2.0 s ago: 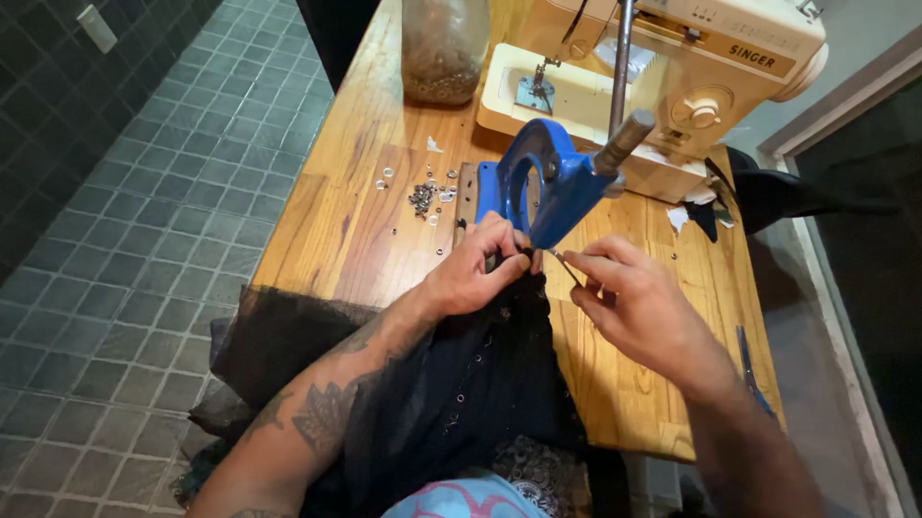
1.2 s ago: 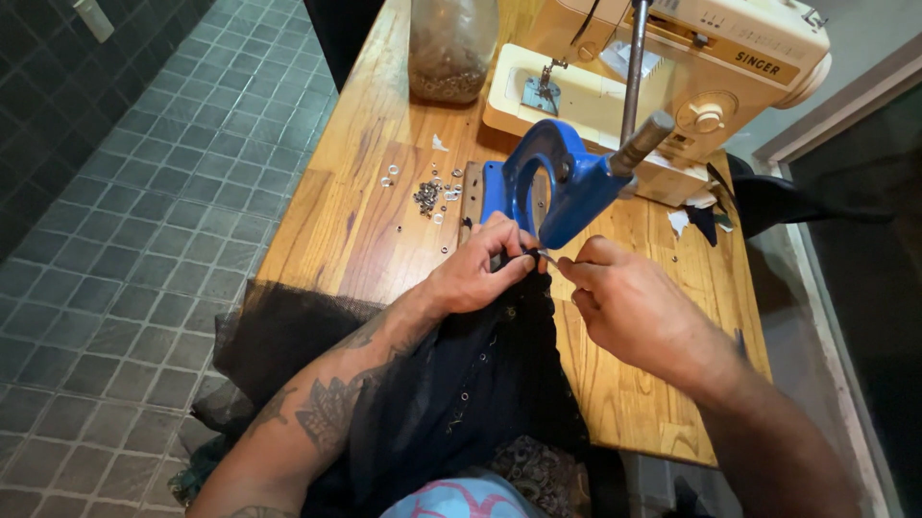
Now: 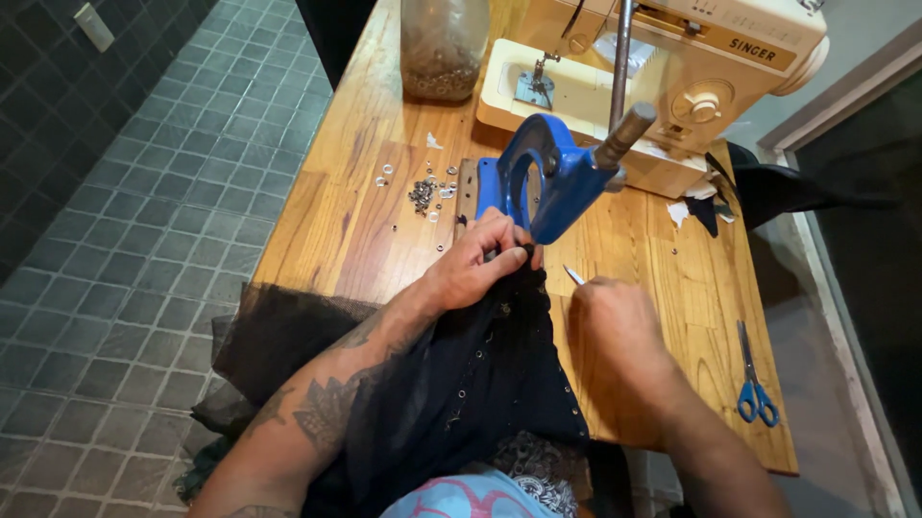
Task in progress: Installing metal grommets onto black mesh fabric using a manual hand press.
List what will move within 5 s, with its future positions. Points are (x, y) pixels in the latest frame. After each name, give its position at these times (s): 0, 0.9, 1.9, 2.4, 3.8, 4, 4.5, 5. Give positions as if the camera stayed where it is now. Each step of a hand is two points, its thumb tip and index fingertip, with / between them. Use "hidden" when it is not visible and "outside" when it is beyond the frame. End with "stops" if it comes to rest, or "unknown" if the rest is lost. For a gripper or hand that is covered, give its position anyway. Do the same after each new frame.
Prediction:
black mesh garment: (439, 381) (452, 382) (454, 382) (452, 377) (450, 391) (448, 393) (451, 400) (448, 403)
press lever with blue grip: (622, 50) (622, 50) (622, 50) (622, 50) (716, 32) (736, 59) (809, 149) (812, 191)
left hand: (528, 255)/(510, 263) (525, 248)/(504, 261) (532, 255)/(530, 244) (530, 254)/(533, 239) (528, 256)/(523, 253) (529, 258)/(523, 252) (521, 266)/(528, 249) (495, 315)/(489, 311)
right hand: (577, 322)/(567, 310) (550, 261)/(537, 259) (568, 255)/(542, 253) (560, 253)/(529, 251) outside outside (919, 81)/outside (884, 128)/outside

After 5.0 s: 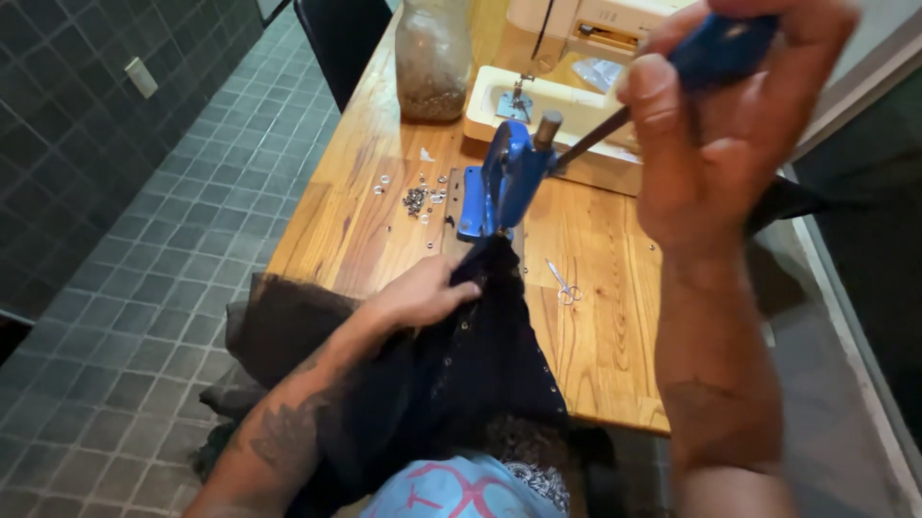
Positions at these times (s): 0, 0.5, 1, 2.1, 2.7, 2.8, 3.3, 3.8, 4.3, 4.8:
black mesh garment: (432, 371) (450, 363) (453, 358) (461, 353) (457, 354) (457, 355) (459, 353) (454, 351) (455, 339) (457, 330)
press lever with blue grip: (634, 112) (707, 119) (704, 124) (677, 245) (676, 253) (681, 241) (634, 11) (562, 55) (564, 47) (564, 47)
left hand: (474, 292)/(470, 290) (488, 276)/(484, 279) (522, 269)/(503, 275) (500, 268)/(471, 287) (497, 270)/(476, 290) (498, 269)/(483, 290) (500, 270)/(480, 292) (500, 268)/(477, 288) (490, 252)/(490, 267) (475, 236)/(475, 250)
right hand: (652, 56)/(730, 22) (686, 97)/(731, 62) (662, 116)/(728, 69) (729, 277)/(661, 285) (735, 309)/(653, 289) (744, 290)/(658, 271) outside (561, 39)/(577, 13) (534, 194)/(530, 193) (506, 235)/(504, 232)

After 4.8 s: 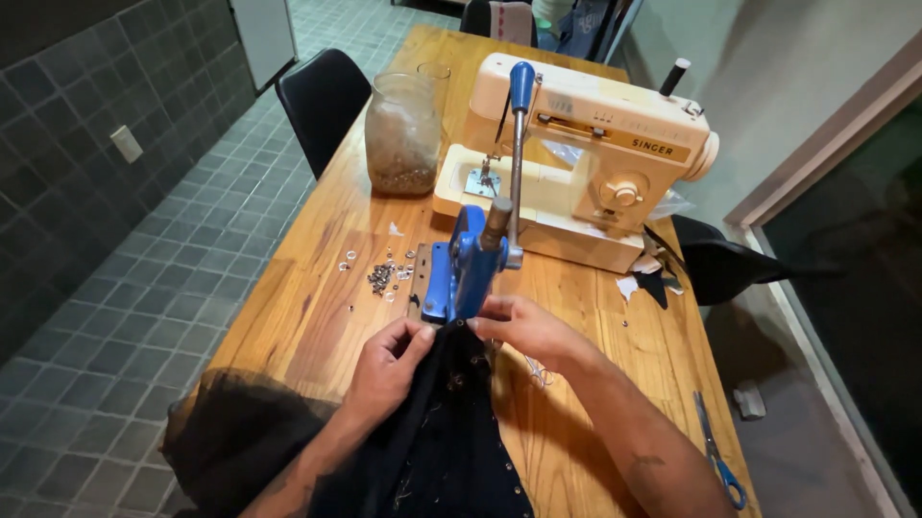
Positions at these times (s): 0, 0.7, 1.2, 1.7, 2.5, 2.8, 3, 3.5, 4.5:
black mesh garment: (411, 435) (411, 443) (404, 452) (391, 462) (390, 458) (385, 461) (389, 460) (364, 507) (336, 482)
left hand: (433, 328)/(434, 341) (424, 324)/(428, 335) (418, 329)/(421, 342) (412, 328)/(416, 340) (329, 381)/(333, 368) (344, 370)/(349, 357) (348, 369)/(347, 360) (347, 461)/(348, 444) (368, 274)/(367, 271)
right hand: (466, 325)/(465, 322) (473, 330)/(471, 323) (473, 344)/(472, 325) (467, 357)/(462, 338) (532, 346)/(529, 327) (567, 336)/(565, 324) (543, 342)/(545, 332) (459, 413)/(458, 399) (379, 470)/(388, 463)

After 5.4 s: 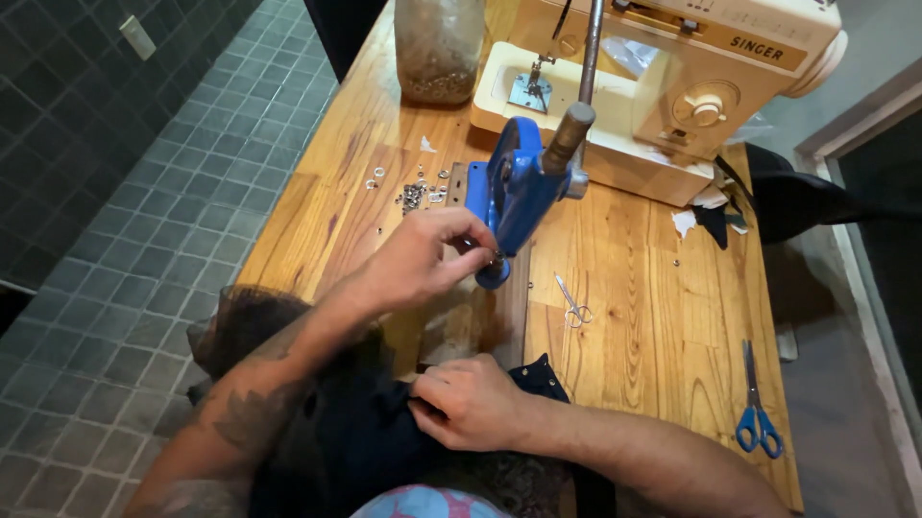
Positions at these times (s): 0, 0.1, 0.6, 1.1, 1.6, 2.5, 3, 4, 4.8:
black mesh garment: (360, 429) (362, 428) (367, 431) (363, 429) (368, 447) (420, 432) (425, 421) stops
left hand: (490, 253)/(491, 255) (495, 256)/(494, 257) (503, 258)/(507, 251) (499, 260)/(507, 251) (454, 366)/(459, 334) (491, 361)/(483, 348) (467, 300)/(450, 339) (477, 308)/(465, 335) (453, 363)/(450, 336)
right hand: (412, 405)/(426, 398) (413, 404)/(425, 399) (416, 405)/(428, 399) (414, 405)/(430, 399) (416, 424)/(437, 398) (514, 321)/(534, 314) (524, 304)/(546, 312) (513, 331)/(525, 324) (529, 310)/(546, 309)

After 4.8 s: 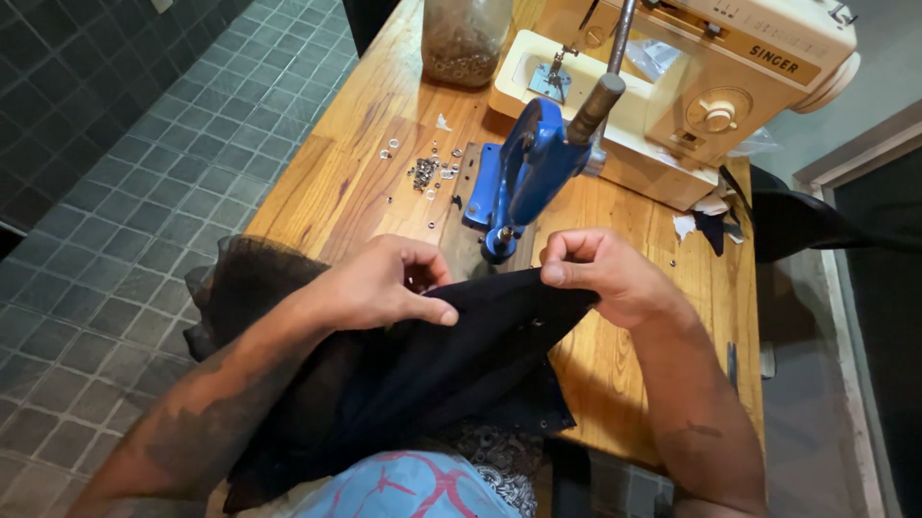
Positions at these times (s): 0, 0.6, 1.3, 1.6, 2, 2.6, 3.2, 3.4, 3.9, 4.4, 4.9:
black mesh garment: (418, 371) (415, 360) (414, 371) (420, 370) (420, 368) (418, 349) stops
left hand: (455, 323)/(454, 299) (428, 257)/(430, 259) (510, 285)/(520, 270) (513, 290)/(510, 287) (504, 275)/(499, 274) (502, 234)/(498, 239) (497, 232)/(492, 236) (500, 234)/(495, 238) (511, 230)/(510, 222) stops
right hand: (535, 277)/(550, 279) (538, 274)/(555, 282) (519, 276)/(538, 287) (524, 278)/(544, 290) (514, 277)/(543, 289) (508, 230)/(538, 245) (516, 235)/(520, 237) (515, 238)/(514, 236) (511, 234)/(526, 234) (510, 231)/(518, 223) (513, 232)/(512, 224)

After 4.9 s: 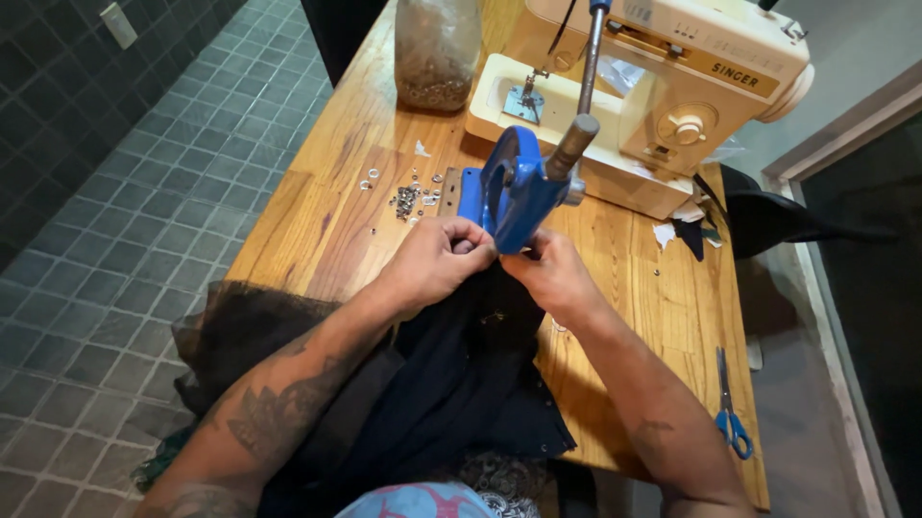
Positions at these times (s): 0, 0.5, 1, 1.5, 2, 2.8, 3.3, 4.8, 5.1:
black mesh garment: (413, 377) (414, 378) (412, 375) (410, 376) (406, 373) (409, 369) (408, 356) (389, 358) (389, 353)
small silver scissors: (559, 325) (559, 325) (559, 325) hidden hidden (563, 294) (557, 284) (515, 280) (517, 276)
left hand: (495, 253)/(492, 253) (502, 259)/(497, 257) (486, 256)/(483, 262) (487, 252)/(480, 257) (484, 253)/(474, 256) (487, 250)/(479, 255) (491, 252)/(485, 256) (479, 253)/(472, 258) (475, 252)/(468, 257)
right hand: (499, 256)/(497, 248) (494, 260)/(504, 256) (500, 263)/(512, 268) (498, 271)/(499, 272) (501, 269)/(500, 269) (561, 304)/(572, 305) (549, 300)/(550, 280) (528, 291)/(511, 275) (531, 280)/(510, 269)

